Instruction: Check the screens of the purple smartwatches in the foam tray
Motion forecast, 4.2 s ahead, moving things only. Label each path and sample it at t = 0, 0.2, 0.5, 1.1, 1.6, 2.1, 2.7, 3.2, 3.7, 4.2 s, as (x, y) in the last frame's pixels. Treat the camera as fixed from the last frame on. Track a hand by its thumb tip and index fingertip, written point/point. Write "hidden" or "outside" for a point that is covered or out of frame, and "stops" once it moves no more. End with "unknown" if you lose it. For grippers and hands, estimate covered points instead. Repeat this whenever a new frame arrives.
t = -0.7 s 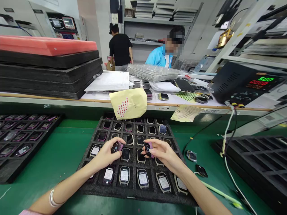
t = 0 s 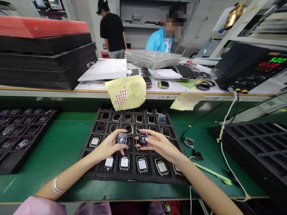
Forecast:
purple smartwatch: (122, 139) (123, 142) (125, 143) (124, 144) (123, 143) (121, 144) (121, 143) (118, 141) stops
purple smartwatch: (143, 139) (142, 141) (141, 141) (141, 142) (172, 149) hidden hidden hidden (173, 146) (173, 146)
silver smartwatch: (158, 147) (158, 147) (158, 147) (158, 147) (158, 147) (156, 146) (154, 145) (141, 131) (139, 137) (137, 139)
left hand: (126, 144)/(127, 132) (125, 148)/(130, 134) (124, 147)/(130, 135) (125, 148)/(130, 137) (126, 148)/(129, 137) (127, 149)/(128, 138) (125, 149)/(127, 137) stops
right hand: (147, 138)/(140, 130) (146, 140)/(138, 132) (142, 143)/(137, 132) (141, 152)/(137, 134) (173, 155)/(168, 140) (156, 147)/(159, 147) (154, 147)/(154, 140) (141, 128)/(139, 126) (142, 138)/(137, 130) (142, 138)/(134, 130)

